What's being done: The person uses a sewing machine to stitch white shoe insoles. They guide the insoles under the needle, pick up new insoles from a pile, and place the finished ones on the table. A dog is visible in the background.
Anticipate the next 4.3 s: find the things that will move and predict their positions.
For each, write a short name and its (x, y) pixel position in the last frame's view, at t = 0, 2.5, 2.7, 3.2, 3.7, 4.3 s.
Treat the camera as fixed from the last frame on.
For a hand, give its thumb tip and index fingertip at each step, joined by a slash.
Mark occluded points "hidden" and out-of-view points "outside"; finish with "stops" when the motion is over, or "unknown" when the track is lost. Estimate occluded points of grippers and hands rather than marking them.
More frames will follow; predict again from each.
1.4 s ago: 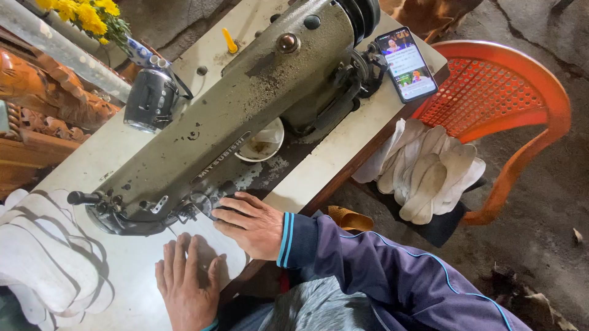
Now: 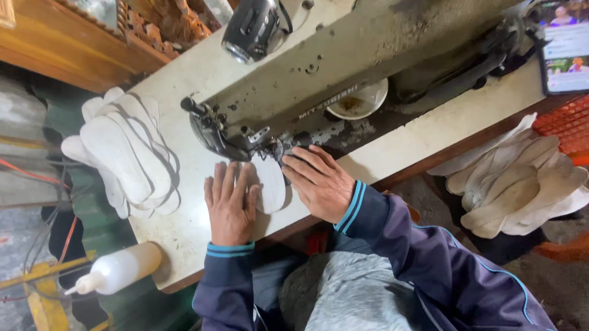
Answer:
white shoe insole: (262, 173) (273, 167) (266, 165) (257, 157) (248, 157) (225, 156)
left hand: (259, 188)/(247, 167) (264, 176)/(251, 155) (268, 180)/(254, 161) (265, 177)/(251, 155) (263, 173)/(246, 160) (262, 183)/(243, 161)
right hand: (293, 182)/(283, 169) (304, 203)/(297, 171) (288, 200)/(286, 159) (282, 202)/(282, 164) (282, 201)/(278, 165) (280, 200)/(276, 164)

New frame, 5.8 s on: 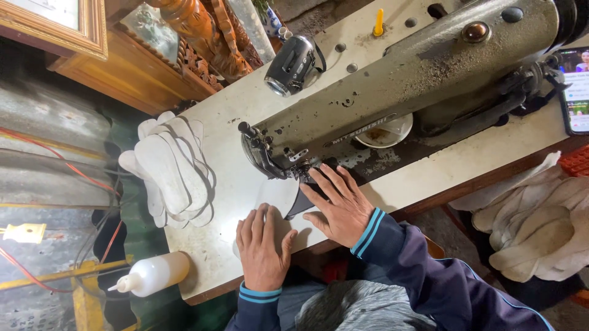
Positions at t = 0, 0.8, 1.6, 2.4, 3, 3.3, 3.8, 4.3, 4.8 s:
white shoe insole: (274, 202) (284, 215) (285, 214) (286, 203) (278, 196) (278, 194) (278, 190) (275, 185) (271, 178)
stained off-white shoe insole: (537, 246) (537, 246) (543, 235) (544, 236) (374, 249) (354, 250) (340, 258) (358, 242) (358, 242)
left hand: (294, 233)/(272, 209) (303, 256)/(285, 238) (306, 262)/(290, 241) (305, 254)/(289, 228) (308, 247)/(289, 222) (306, 244)/(288, 220) (306, 235)/(291, 213) (303, 225)/(288, 204) (300, 221)/(285, 196)
right hand: (303, 216)/(302, 186) (494, 231)/(494, 232) (506, 247)/(559, 255) (532, 258)/(532, 260) (386, 261)/(383, 257) (375, 269)/(379, 230) (363, 303)/(354, 246) (380, 262)/(366, 248) (373, 263)/(365, 246)

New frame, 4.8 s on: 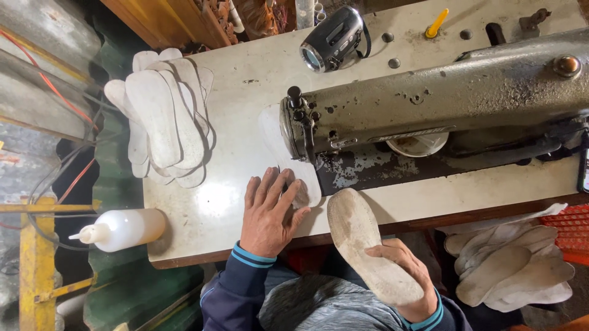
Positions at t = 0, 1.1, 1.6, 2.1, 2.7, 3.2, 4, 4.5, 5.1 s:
white shoe insole: (288, 158) (282, 144) (280, 135) (278, 128) (277, 116) (275, 104) (272, 90) (252, 102) (232, 103)
stained off-white shoe insole: (370, 248) (358, 263) (330, 253) (324, 237) (317, 228) (309, 223) (303, 202) (298, 203) (293, 198)
left hand: (308, 211)/(299, 181) (292, 183)/(295, 164) (291, 181)/(292, 160) (297, 185)/(294, 161) (295, 176)/(292, 161) (291, 166)/(288, 156) (281, 152)/(281, 137) (261, 144)/(243, 140) (225, 136)/(223, 115)
right hand: (377, 273)/(371, 253) (378, 261)/(356, 260) (333, 275)/(329, 245) (343, 233)/(322, 235) (326, 232)/(313, 219) (318, 225)/(305, 210) (319, 212)/(300, 203) (325, 215)/(301, 197) (329, 229)/(302, 203)

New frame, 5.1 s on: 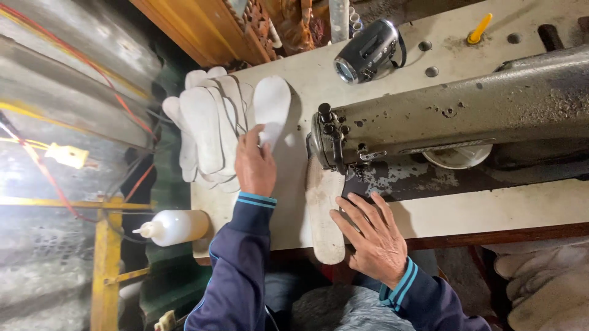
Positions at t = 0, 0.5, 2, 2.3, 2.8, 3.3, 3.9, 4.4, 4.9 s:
white shoe insole: (270, 116) (202, 138) stops
stained off-white shoe insole: (325, 208) (326, 200) (334, 190) (333, 186) (332, 179) (335, 177) (333, 172) (332, 168) (331, 159)
left hand: (263, 147)/(262, 127) (227, 167)/(206, 153) (336, 201)/(328, 176) (333, 196)/(327, 171) (330, 186)/(324, 167) (340, 201)/(326, 173) (334, 190)/(324, 171) (336, 193)/(327, 171) (336, 187)/(324, 165)
right hand: (361, 240)/(334, 212) (350, 241)/(335, 207) (367, 227)/(351, 215) (344, 239)/(345, 217) (355, 213)/(351, 199) (361, 207)/(358, 197) (355, 211)/(352, 195) (352, 208)/(351, 193) (345, 204)/(348, 188)

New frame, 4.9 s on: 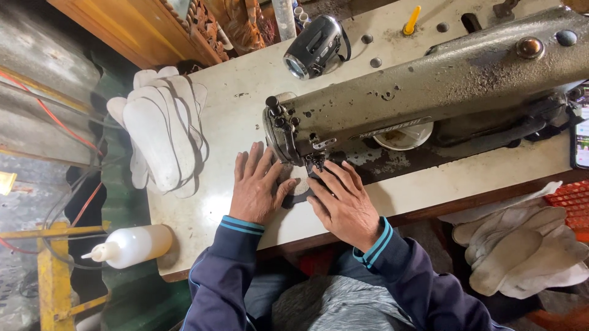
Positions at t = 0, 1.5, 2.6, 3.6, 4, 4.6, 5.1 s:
stained off-white shoe insole: (289, 154) (271, 133) (253, 170) (275, 200) (293, 203) (296, 199) (297, 197)
left hand: (298, 182)/(285, 162) (289, 178)/(285, 158) (298, 203)/(284, 175) (308, 216)/(290, 192) (316, 240)/(300, 214) (309, 249)/(299, 222) (292, 217)/(294, 196)

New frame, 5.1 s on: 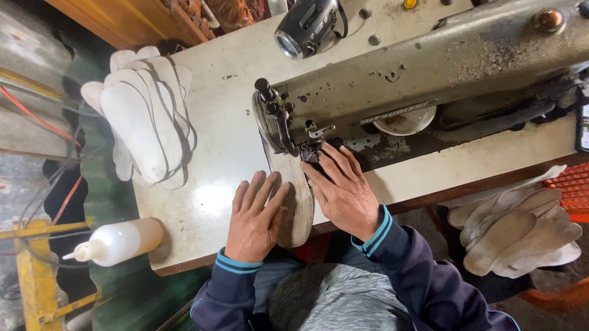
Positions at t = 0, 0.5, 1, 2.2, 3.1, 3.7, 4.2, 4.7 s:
stained off-white shoe insole: (292, 187) (292, 185) (293, 180) (291, 168) (292, 161) (290, 158) stops
left hand: (287, 207)/(289, 185) (293, 203)/(291, 180) (295, 197)/(287, 170) (299, 198)/(288, 168) (291, 183)/(281, 155) (284, 182)/(283, 158) (283, 176)/(280, 154) (283, 171)/(278, 151)

